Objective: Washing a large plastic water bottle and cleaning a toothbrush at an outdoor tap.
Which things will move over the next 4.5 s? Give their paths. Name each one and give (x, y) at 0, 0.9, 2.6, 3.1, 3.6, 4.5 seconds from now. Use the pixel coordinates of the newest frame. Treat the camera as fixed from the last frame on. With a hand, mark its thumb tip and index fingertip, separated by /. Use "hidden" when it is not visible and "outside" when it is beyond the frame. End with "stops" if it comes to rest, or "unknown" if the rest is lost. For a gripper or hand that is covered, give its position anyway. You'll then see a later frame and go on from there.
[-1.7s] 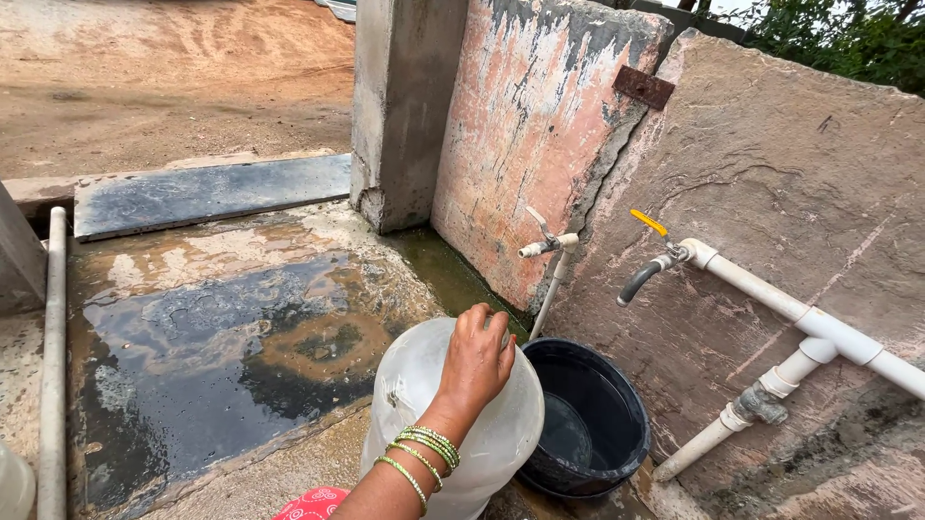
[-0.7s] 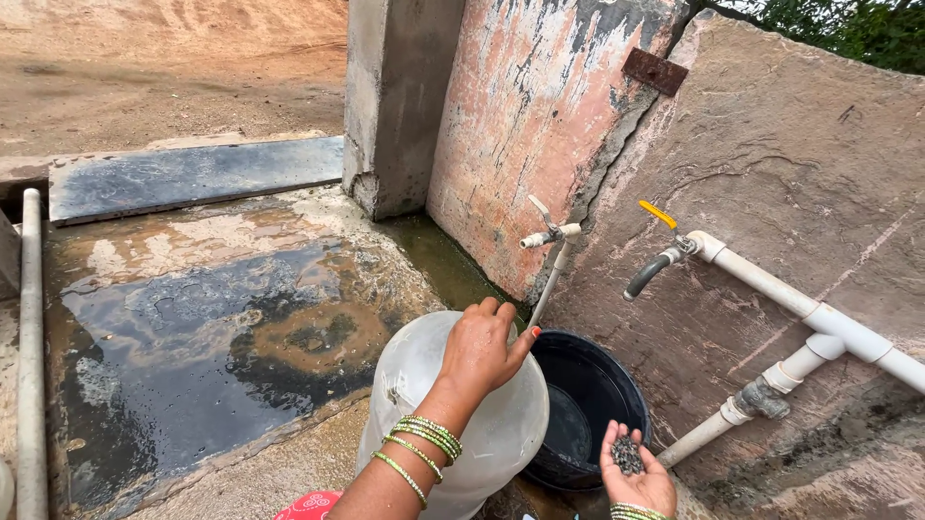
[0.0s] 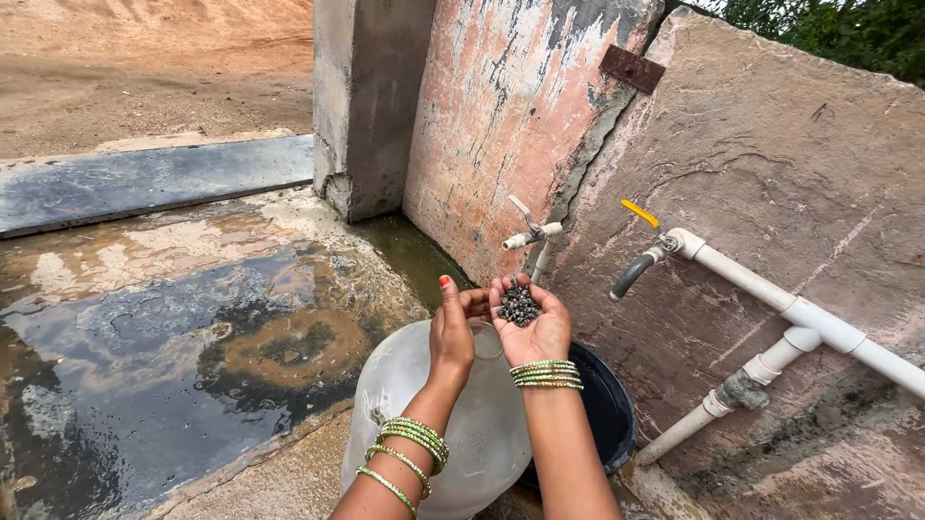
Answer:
large clear plastic water bottle: (441, 422) (436, 430) hidden hidden (470, 403) (435, 426)
right hand: (532, 286)/(523, 280) (526, 288)/(495, 293) outside outside outside outside

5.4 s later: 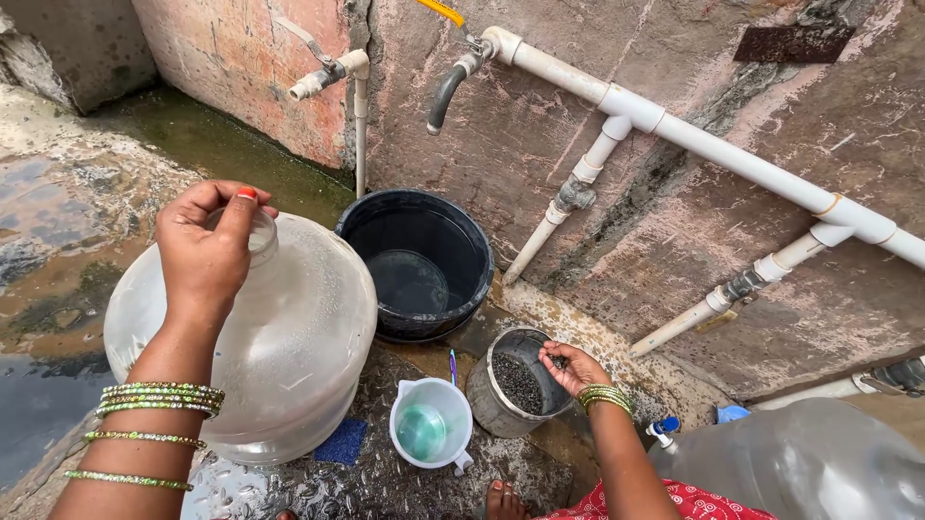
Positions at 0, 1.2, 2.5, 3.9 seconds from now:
handful of dark gravel: (558, 361) (537, 328) hidden hidden
left hand: (247, 191)/(260, 199) (257, 189)/(280, 202) (184, 176)/(278, 207) (247, 188)/(262, 202)
right hand: (550, 346)/(545, 343) (540, 313)/(523, 315) (419, 170)/(347, 159) (429, 399)/(424, 396)

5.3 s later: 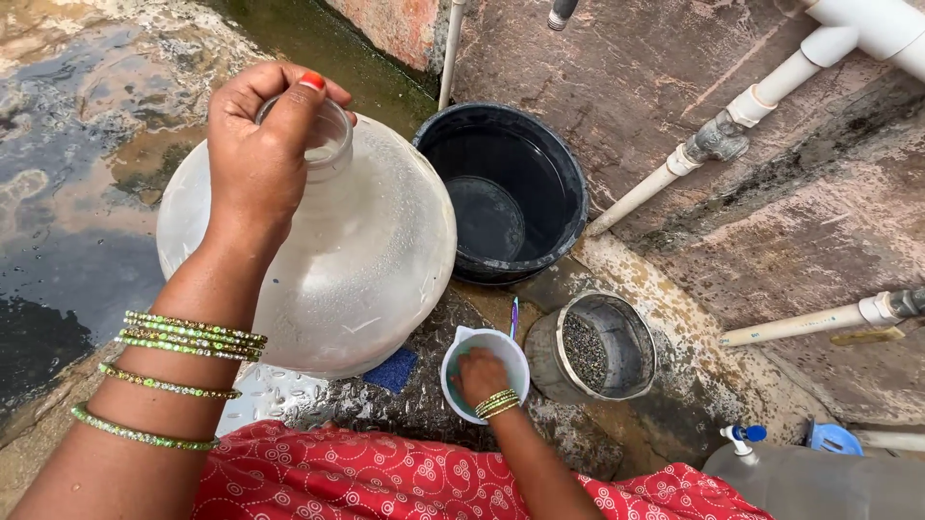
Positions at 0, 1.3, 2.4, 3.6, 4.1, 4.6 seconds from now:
large clear plastic water bottle: (315, 253) (329, 323) (200, 438) (206, 373) (198, 324) (168, 348)
left hand: (313, 81)/(333, 102) (390, 158)/(328, 141) outside (33, 297)/(14, 284) outside outside
right hand: (452, 385)/(465, 379) (480, 387)/(492, 386) (447, 348)/(468, 347) (432, 312)/(430, 298) unknown

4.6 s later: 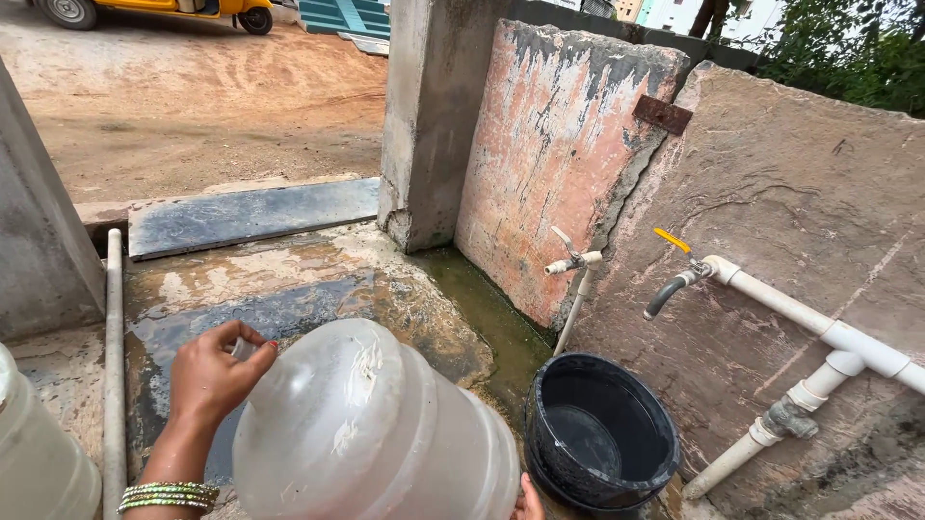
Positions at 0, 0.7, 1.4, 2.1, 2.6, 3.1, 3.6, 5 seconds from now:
large clear plastic water bottle: (373, 433) (359, 446) (367, 447) (366, 447) (375, 442) (370, 440) (379, 421) (388, 410)
white plastic mug: outside outside outside outside outside outside outside (583, 423)
left hand: (271, 349)/(257, 346) (262, 332)/(249, 338) (255, 340)/(255, 344) (261, 346)/(249, 360) (280, 343)/(263, 357) (260, 360)/(235, 385) (267, 350)/(235, 380) (304, 360)/(247, 372)

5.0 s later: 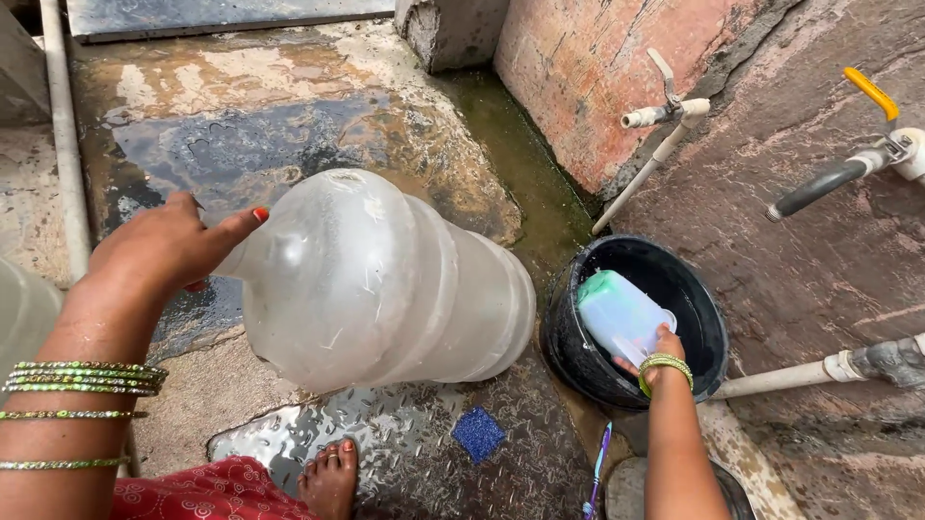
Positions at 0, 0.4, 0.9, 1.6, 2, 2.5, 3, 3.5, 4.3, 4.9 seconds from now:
large clear plastic water bottle: (383, 286) (393, 277) (401, 272) (422, 279) (416, 286) (417, 292) (430, 307) (376, 393) (558, 395) (614, 336)
white plastic mug: (624, 318) (640, 323) (670, 427) (555, 504) (570, 514) stops
left hand: (259, 213)/(182, 219) (275, 206)/(192, 209) (332, 187)/(261, 149) (371, 185)/(326, 154) (353, 195)/(316, 165) (337, 196)/(303, 173) (391, 213)/(350, 203) (420, 208)/(397, 219) (261, 138)/(262, 145) (240, 179)/(278, 192)
right hand: (664, 325)/(649, 328) (650, 320)/(658, 329) (658, 421)/(670, 426) outside (541, 497)/(536, 485) (541, 385)/(552, 404) (504, 437)/(519, 420) (719, 414)/(704, 387) (826, 452)/(742, 415) outside/(889, 433)

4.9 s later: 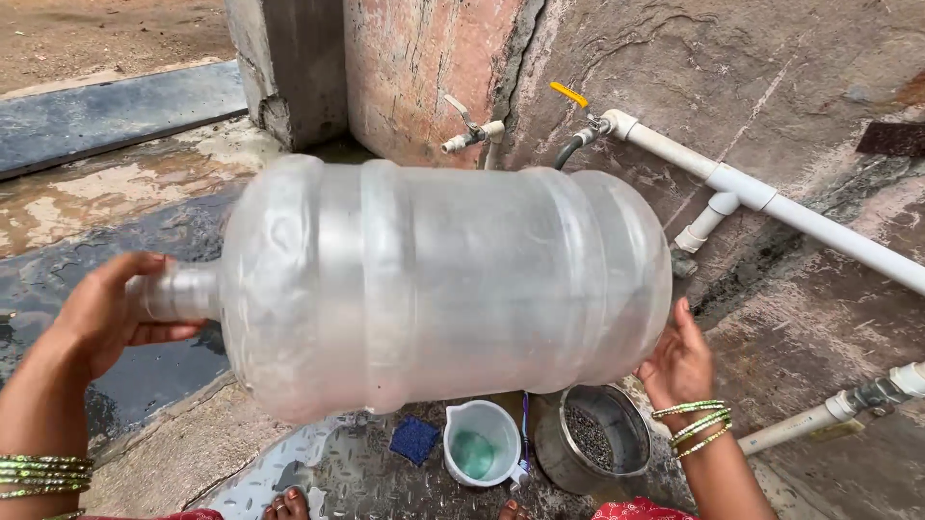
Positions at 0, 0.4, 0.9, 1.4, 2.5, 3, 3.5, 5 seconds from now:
large clear plastic water bottle: (434, 286) (394, 304) (396, 346) (399, 290) hidden hidden hidden (419, 366)
left hand: (146, 251)/(179, 258) (130, 248)/(150, 252) (162, 262)/(169, 281) (84, 234)/(146, 256) unknown
right hand: (691, 298)/(631, 301) (663, 322)/(595, 337) (614, 331)/(580, 333) (719, 307)/(617, 295) (500, 381)/(480, 375) (406, 322)/(393, 356) (448, 349)/(448, 374) (597, 334)/(584, 348)

